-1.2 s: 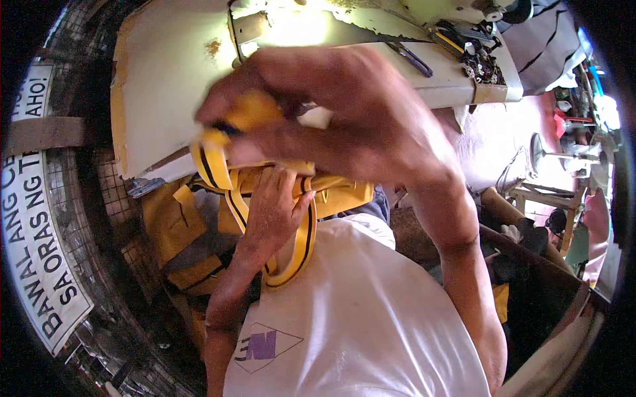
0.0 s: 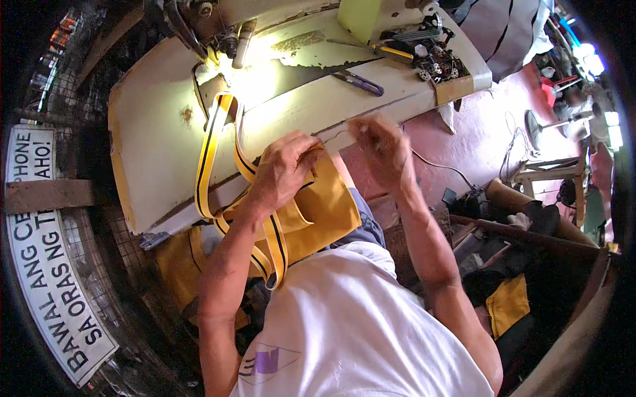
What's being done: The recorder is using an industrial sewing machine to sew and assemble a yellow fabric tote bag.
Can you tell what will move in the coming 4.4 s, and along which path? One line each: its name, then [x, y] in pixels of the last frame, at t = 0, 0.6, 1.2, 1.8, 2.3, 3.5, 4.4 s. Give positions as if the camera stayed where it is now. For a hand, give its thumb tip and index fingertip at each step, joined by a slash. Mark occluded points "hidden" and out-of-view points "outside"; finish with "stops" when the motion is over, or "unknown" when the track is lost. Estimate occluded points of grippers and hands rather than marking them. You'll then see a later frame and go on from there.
yellow fabric tote bag with striped handles: [303, 210] [309, 205] [310, 211] [310, 206] [294, 213] [290, 247] [280, 253]
purple-handled thread snips: [360, 82] [367, 120] [342, 156] [371, 75] stops
left hand: [322, 155]/[319, 146] [324, 132]/[323, 132] [329, 129]/[319, 133] [307, 128]/[311, 139] [280, 207]/[276, 193] [240, 236]/[232, 235] [225, 267]/[217, 256]
right hand: [356, 132]/[355, 126] [377, 119]/[373, 111] [335, 162]/[346, 150] [370, 85]/[379, 71] [352, 174]/[350, 163] [360, 299]/[349, 301] [379, 252]/[380, 248]

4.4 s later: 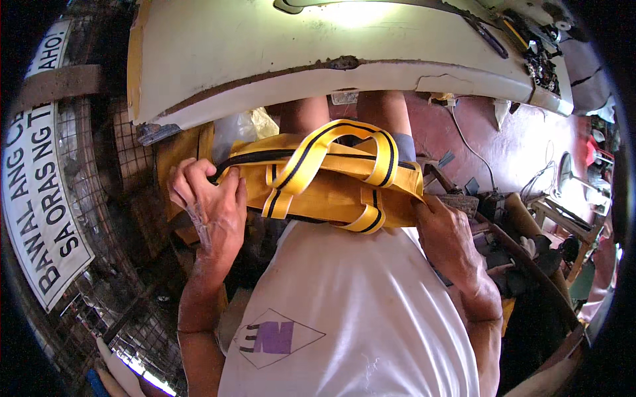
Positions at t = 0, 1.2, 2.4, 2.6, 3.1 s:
yellow fabric tote bag with striped handles: [318, 185] [343, 160] [351, 153] [347, 153] [353, 174]
left hand: [241, 185]/[235, 170] [228, 190]/[237, 141] [250, 196]/[247, 159] [249, 198]/[247, 161] [349, 154]/[366, 119]
right hand: [423, 220]/[425, 216] [453, 166]/[455, 146] [441, 155]/[443, 140] [419, 164]/[417, 153] [405, 189]/[406, 179]

